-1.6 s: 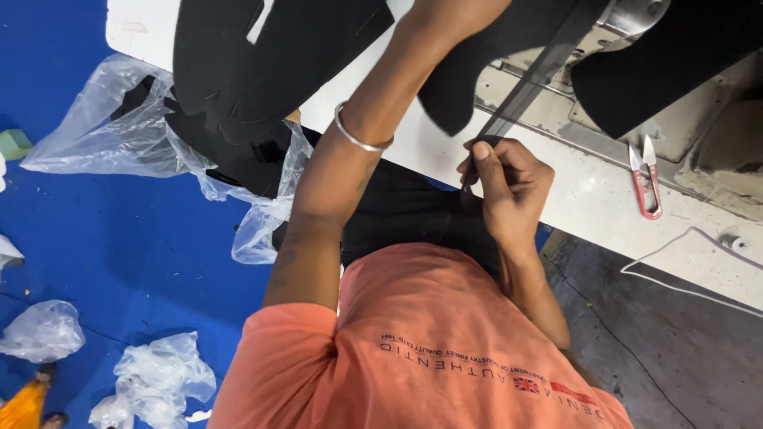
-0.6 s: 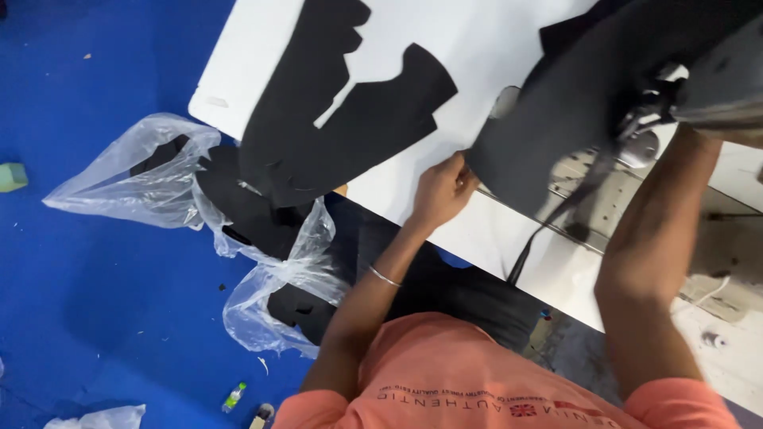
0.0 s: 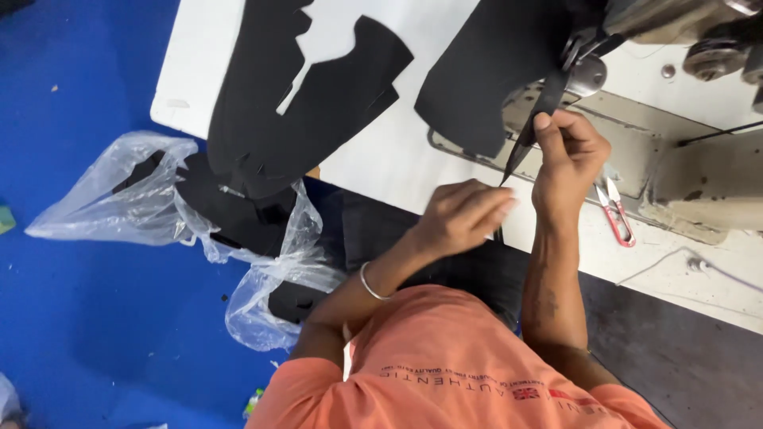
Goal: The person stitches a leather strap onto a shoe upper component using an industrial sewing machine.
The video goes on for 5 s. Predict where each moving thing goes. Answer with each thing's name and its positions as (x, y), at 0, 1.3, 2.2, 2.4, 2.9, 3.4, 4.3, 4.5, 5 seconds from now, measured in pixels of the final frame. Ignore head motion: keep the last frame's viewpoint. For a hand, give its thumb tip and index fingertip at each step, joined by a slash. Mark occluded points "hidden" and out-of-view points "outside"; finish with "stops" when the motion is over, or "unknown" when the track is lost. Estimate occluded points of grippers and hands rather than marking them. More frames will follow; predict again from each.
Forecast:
black leather strap: (531, 131) (525, 153) (520, 144) (516, 153) (511, 140) (553, 123) (537, 175) (529, 181) (530, 177)
left hand: (504, 193)/(503, 180) (523, 138)/(533, 120) (537, 133)/(536, 126) (537, 135)/(534, 115) (542, 186)/(539, 155) (560, 119)/(544, 120) (561, 117)/(556, 112) (557, 119)/(552, 111) (550, 126)/(549, 120)
right hand: (546, 119)/(544, 116) (511, 206)/(507, 204) (514, 201)/(512, 197) (552, 150)/(541, 141) (548, 122)/(548, 117) (566, 132)/(564, 123) (564, 138)/(553, 129) (560, 136)/(558, 125) (555, 140)/(543, 134)

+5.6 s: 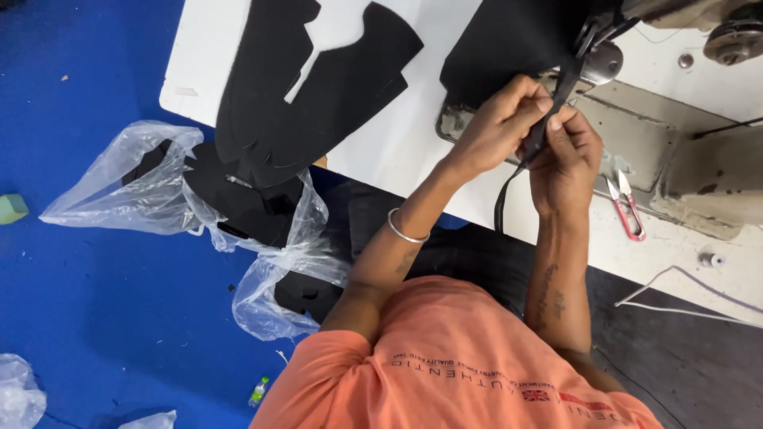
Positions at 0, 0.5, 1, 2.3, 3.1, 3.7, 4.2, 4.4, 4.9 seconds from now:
black leather strap: (542, 125) (538, 124) (546, 92) (529, 113) (531, 107) (533, 124) (553, 118) (543, 121) (524, 117)
black shoe upper piece: (513, 42) (513, 42) (513, 42) outside outside stops
black shoe upper piece: (284, 113) (284, 113) (284, 113) (284, 113) (385, 118) (498, 123) (499, 113) (523, 111) (524, 109)
left hand: (545, 105)/(544, 108) (531, 103)/(530, 115) (535, 125)/(516, 133) outside unknown
right hand: (555, 117)/(541, 119) (555, 112)/(541, 123) (539, 79)/(535, 110) (481, 161)/(479, 175) (497, 166)/(491, 162) (502, 197)/(504, 216) (526, 211)/(517, 221) (522, 210)/(520, 232) (484, 203)/(478, 221)

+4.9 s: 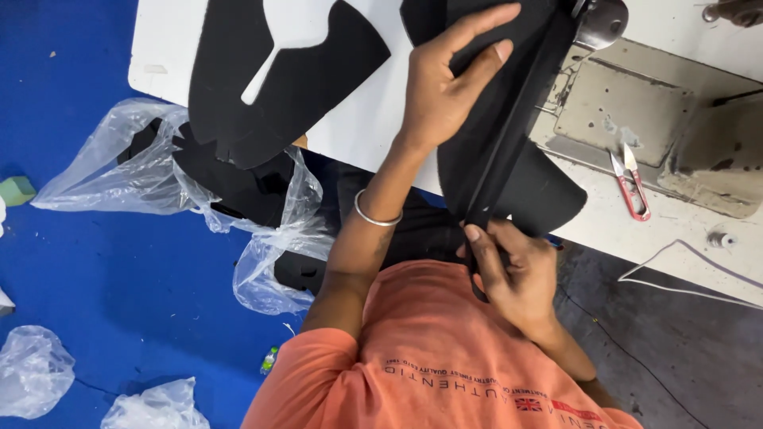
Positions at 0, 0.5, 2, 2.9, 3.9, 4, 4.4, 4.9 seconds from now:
black leather strap: (519, 125) (494, 118) (504, 147) (501, 143) (516, 139) (514, 137) (515, 133) (513, 140)
black shoe upper piece: (507, 137) (485, 125) (561, 128) (564, 89) (583, 78) (585, 76) (588, 82) (581, 100)
left hand: (507, 47)/(510, 5) (500, 33)/(502, 24) (530, 91)/(544, 57) (525, 84)/(541, 47) (536, 74)/(554, 38) (537, 70)/(554, 35) (535, 74)/(553, 39) (533, 79)/(554, 42)
right hand: (472, 225)/(468, 243) (442, 208)/(441, 223) (571, 143)/(600, 103) (592, 105)/(623, 75) (574, 105)/(618, 83) (568, 101)/(605, 80) (539, 114)/(558, 97) (482, 114)/(485, 108)

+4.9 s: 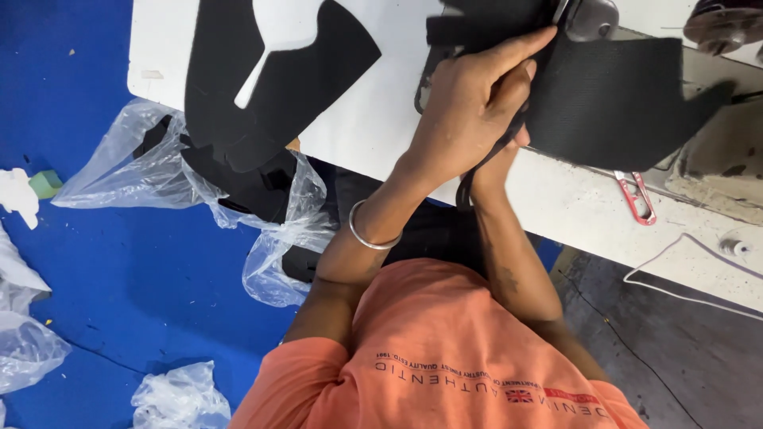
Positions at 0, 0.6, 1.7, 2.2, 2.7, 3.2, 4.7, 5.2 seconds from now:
black leather strap: (507, 137) (496, 140) (488, 154) (532, 96) (543, 89) (540, 92) (504, 86) (509, 79)
black shoe upper piece: (584, 89) (554, 76) (525, 103) (522, 71) (516, 18) (519, 19) (485, 15) outside
left hand: (528, 69)/(551, 27) (536, 60)/(555, 17) (526, 53)/(551, 5) (534, 49)/(558, 2) (543, 81)/(564, 19) (544, 90)/(569, 32) outside unknown
right hand: (481, 104)/(485, 95) (707, 118)/(656, 126) (578, 79)/(597, 89) (567, 84)/(564, 85) (541, 96)/(523, 85) (544, 78)/(522, 86) (468, 145)/(457, 152) (472, 142)/(459, 148)

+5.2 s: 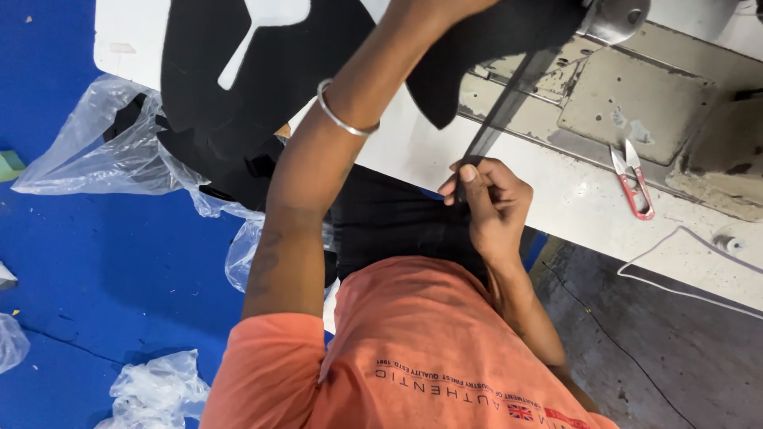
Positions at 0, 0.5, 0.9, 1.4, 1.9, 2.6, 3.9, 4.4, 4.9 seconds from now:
black leather strap: (507, 107) (531, 95) (515, 93) (535, 92) (534, 87) (562, 82) (568, 66) (576, 115) (552, 145)
black shoe upper piece: (483, 62) (479, 49) (479, 49) (479, 49) (479, 49) outside (448, 57) stops
black shoe upper piece: (224, 101) (224, 101) (224, 101) (224, 101) (224, 101) (224, 101) (302, 94) (393, 197) (556, 171)
right hand: (467, 167)/(454, 171) (481, 171)/(477, 181) (470, 187)/(469, 183) unknown

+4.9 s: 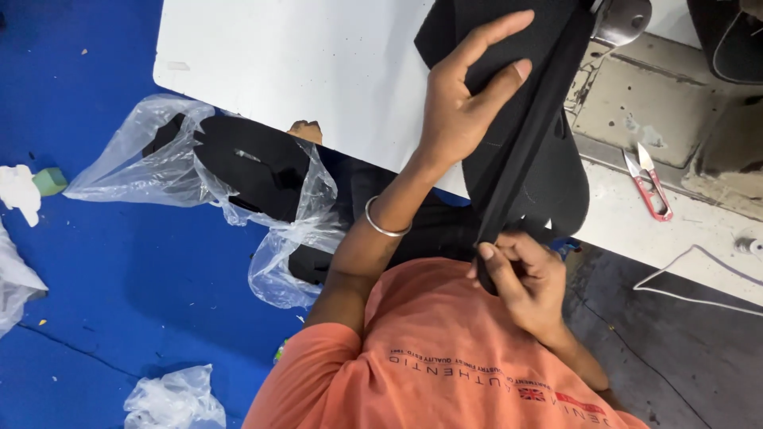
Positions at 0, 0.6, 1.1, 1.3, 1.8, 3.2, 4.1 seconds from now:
black leather strap: (527, 137) (510, 142) (525, 123) (558, 64) (532, 165) (503, 141) (514, 122)
black shoe upper piece: (525, 137) (510, 122) (553, 59) (531, 47) (548, 19) (566, 110) (565, 87)
left hand: (525, 66)/(523, 25) (516, 36)/outside (537, 6)/outside (574, 66)/(547, 11) (584, 57)/(561, 52) (534, 64)/(550, 29) (542, 43)/(560, 14)
right hand: (489, 247)/(482, 248) (466, 233)/(460, 235) (474, 213)/(469, 219) (473, 206)/(466, 211) (484, 196)/(478, 195) (570, 145)/(579, 123) (605, 90)/(602, 70)

